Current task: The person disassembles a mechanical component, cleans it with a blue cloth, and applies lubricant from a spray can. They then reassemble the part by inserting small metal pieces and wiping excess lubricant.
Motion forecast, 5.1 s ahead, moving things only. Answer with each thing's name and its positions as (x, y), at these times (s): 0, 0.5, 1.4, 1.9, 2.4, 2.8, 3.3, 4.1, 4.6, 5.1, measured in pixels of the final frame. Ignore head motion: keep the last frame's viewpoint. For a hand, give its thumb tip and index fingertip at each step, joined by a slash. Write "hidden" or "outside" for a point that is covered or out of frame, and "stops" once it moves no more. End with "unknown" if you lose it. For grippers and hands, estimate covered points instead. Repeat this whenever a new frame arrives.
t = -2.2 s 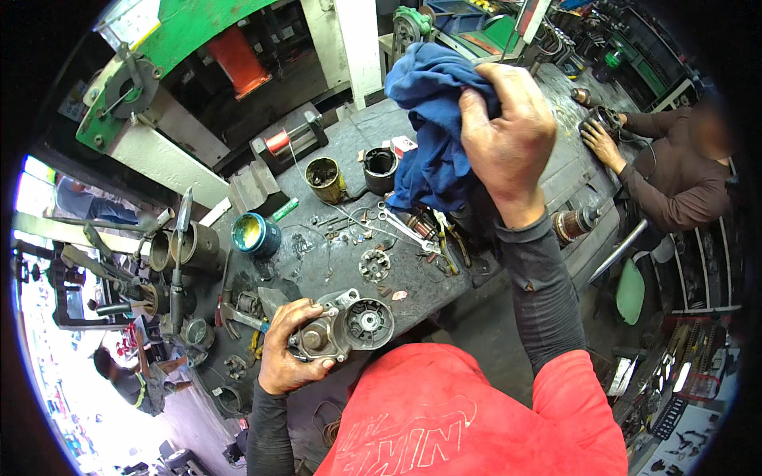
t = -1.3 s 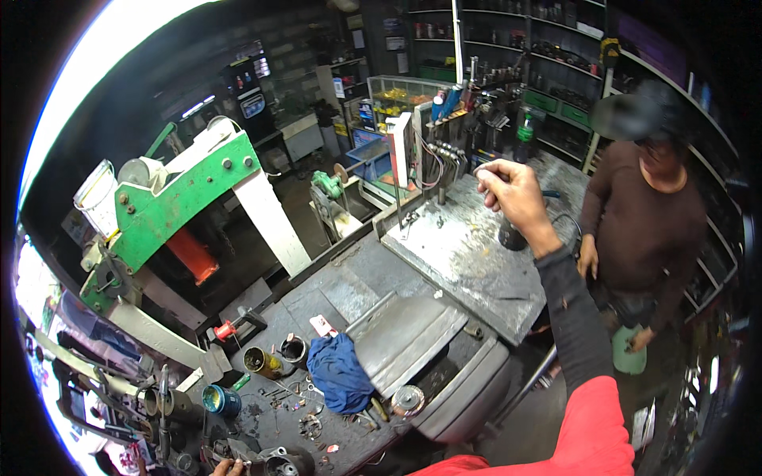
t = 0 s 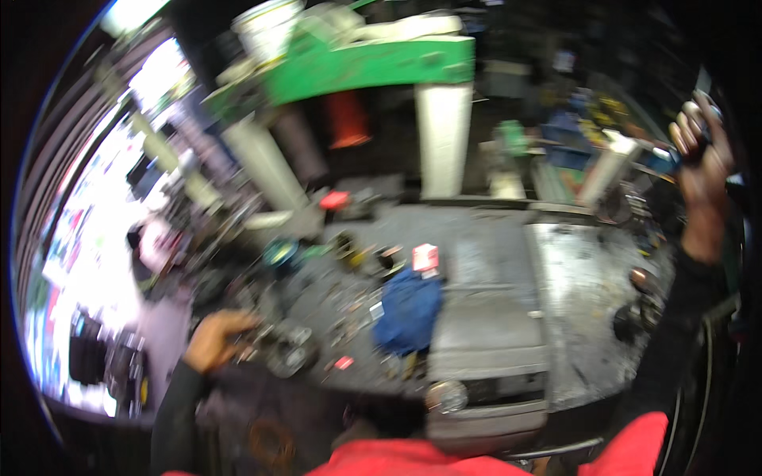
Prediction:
blue-handled screwdriver: (697, 140) (179, 318) (183, 303) (178, 304) (188, 294) (191, 294) (188, 293) (182, 292) (185, 295) (189, 298)
left hand: (249, 349)/(255, 322) (262, 354)/(267, 321) (264, 357)/(274, 328) (263, 355)/(272, 332) (264, 355)/(274, 327) (264, 354)/(275, 325) (270, 352)/(280, 322) (267, 347)/(274, 315) (269, 350)/(280, 321) (268, 352)/(276, 324)

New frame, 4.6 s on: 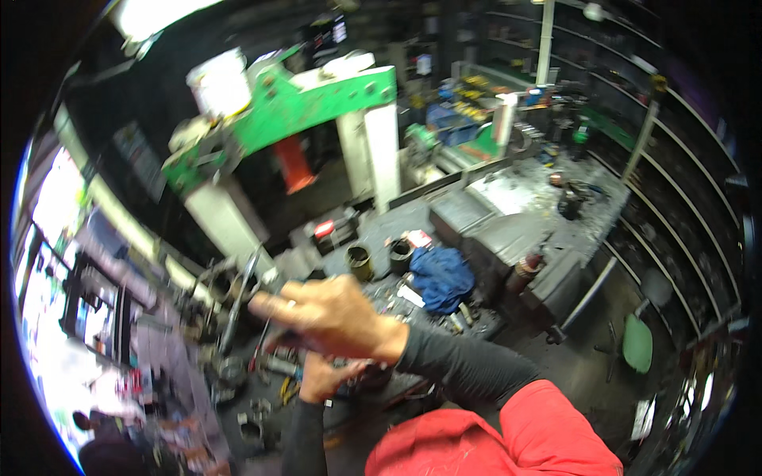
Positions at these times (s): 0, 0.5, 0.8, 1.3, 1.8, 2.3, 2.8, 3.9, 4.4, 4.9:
metal starter motor assembly: (363, 376) (381, 348) (382, 348) (381, 345) (384, 345) (386, 336) (387, 340) (381, 356) stops
blue-handled screwdriver: (293, 315) (308, 308) (314, 309) (304, 313) (306, 321) (350, 280) (356, 281) (345, 317) (334, 327) (333, 329)
left hand: (364, 367)/(354, 337) (372, 362)/(358, 335) (373, 362)/(360, 338) (372, 364)/(360, 338) (375, 362)/(362, 337) (383, 356)/(366, 329) (381, 353)/(367, 326) (375, 316)/(362, 319) (359, 341)/(342, 332) (361, 338)/(344, 332)
right hand: (283, 335)/(262, 294) (300, 324)/(275, 291) (299, 316)/(286, 285) (301, 331)/(273, 296) (311, 332)/(270, 300) (332, 281)/(318, 250) (341, 254)/(330, 226) (329, 298)/(321, 311) (309, 286)/(316, 316) (302, 293)/(311, 316)

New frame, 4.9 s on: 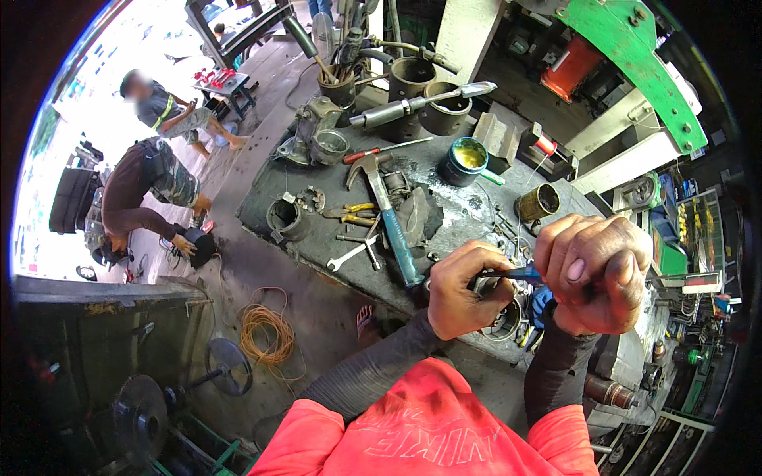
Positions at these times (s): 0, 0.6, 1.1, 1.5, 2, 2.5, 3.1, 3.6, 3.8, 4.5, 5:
blue cloth: (542, 305) (542, 305) (542, 305) (542, 305) (542, 305) (566, 289) (613, 297) (552, 266) (560, 271) (513, 209) (512, 209)
metal starter motor assembly: (494, 307) (493, 301) (464, 326) (454, 305) (497, 296) (449, 270) stops
blue-handled screwdriver: (530, 274) (524, 268) (460, 248) (456, 228) (463, 251) (499, 240) (513, 227) hidden hidden hidden hidden
left hand: (503, 283)/(504, 265) (509, 283)/(510, 264) (493, 270)/(491, 259) (479, 264)/(479, 257) (472, 257)/(476, 257) (503, 265)/(495, 264) (507, 261)/(500, 256) (496, 247)/(520, 249) (510, 279)/(519, 268) (530, 295)/(527, 283) (531, 292)/(519, 284)
right hand: (637, 270)/(582, 275) (636, 278)/(571, 281) (517, 264)/(490, 276) (530, 266)/(500, 269) (500, 241)/(495, 236) (557, 302)/(559, 306) (663, 275)/(653, 265) (573, 351)/(566, 322) (620, 350)/(605, 318) (580, 320)/(593, 298) (576, 308)/(583, 309)

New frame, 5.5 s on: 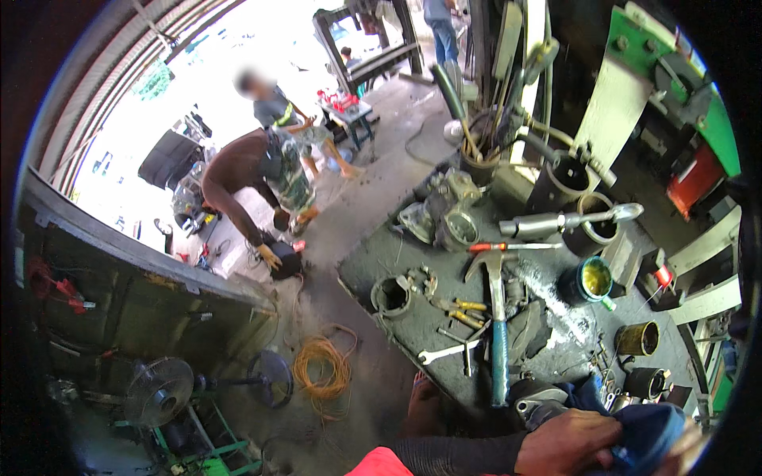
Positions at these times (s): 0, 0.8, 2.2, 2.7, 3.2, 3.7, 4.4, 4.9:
blue cloth: (645, 436) (629, 459) (595, 460) stops
blue-handled screwdriver: hidden (676, 458) (655, 453) (656, 461) hidden (660, 461) hidden (674, 457)
left hand: (603, 467)/(600, 449) (619, 468)/(636, 454) (609, 449)/(624, 444) (606, 460)/(622, 452) (612, 464)/(647, 448) (608, 468)/(645, 440) (558, 462)/(608, 432) (622, 467)/(643, 443)

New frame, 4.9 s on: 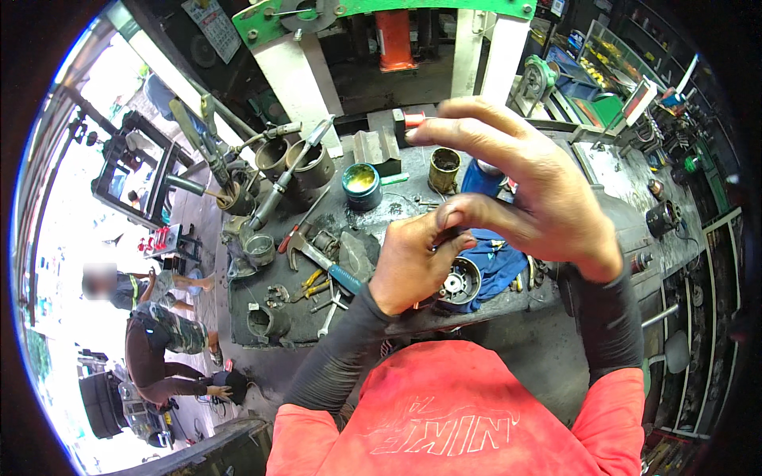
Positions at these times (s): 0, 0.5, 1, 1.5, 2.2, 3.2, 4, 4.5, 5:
blue-handled screwdriver: (479, 187) (472, 211) (470, 204) (471, 202) (484, 199) (486, 202) (483, 229) (500, 260) (506, 254)
left hand: (475, 243)/(466, 214) (460, 238)/(468, 215) (475, 230)/(468, 180) (487, 237)/(463, 201) (482, 240)/(468, 223) (484, 248)/(472, 239) (462, 277)/(463, 244) (460, 265)/(457, 240) (459, 270)/(455, 254)
right hand: (441, 217)/(422, 136) (470, 219)/(471, 184) (462, 192)/(483, 160) (445, 203)/(510, 179) (479, 135)/(480, 128) (490, 147)/(479, 147) (430, 165)/(438, 154) (444, 189)/(453, 185) (444, 202)/(444, 198)

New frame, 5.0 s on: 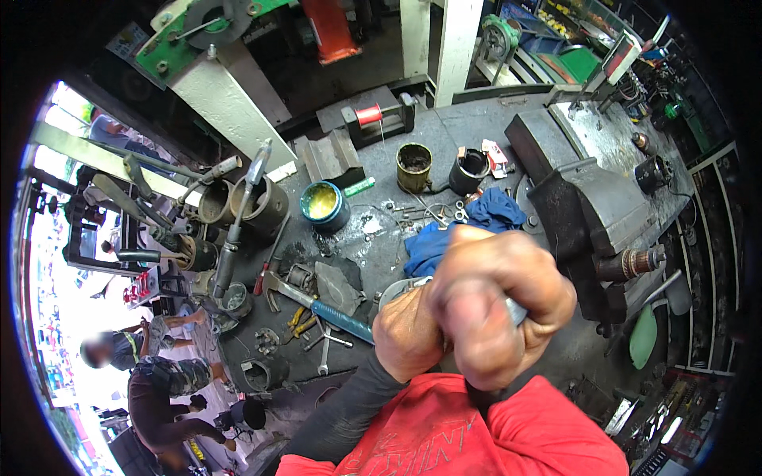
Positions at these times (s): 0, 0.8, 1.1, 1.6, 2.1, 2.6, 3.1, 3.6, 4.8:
blue cloth: (472, 221) (472, 221) (473, 232) (544, 221) (368, 280) (384, 241) (382, 244) (404, 254) (522, 261)
blue-handled screwdriver: (512, 312) (481, 269) (472, 274) (467, 259) (468, 271) (470, 285) (472, 304) (478, 311) (452, 212)
left hand: (454, 307)/(447, 291) (454, 295)/(448, 288) (460, 292)/(449, 278) (461, 288)/(443, 278) (459, 315)/(452, 298) (472, 319)/(468, 302) (476, 320)/(464, 305) (477, 317)/(459, 311) (456, 299)/(457, 288)
right hand: (434, 317)/(432, 299) (469, 344)/(423, 314) (498, 209)/(512, 203) (641, 185)/(614, 159) (541, 402)/(507, 399) (468, 359)/(504, 362) (450, 357)/(465, 359) (473, 386)/(542, 343) (616, 120)/(602, 135)

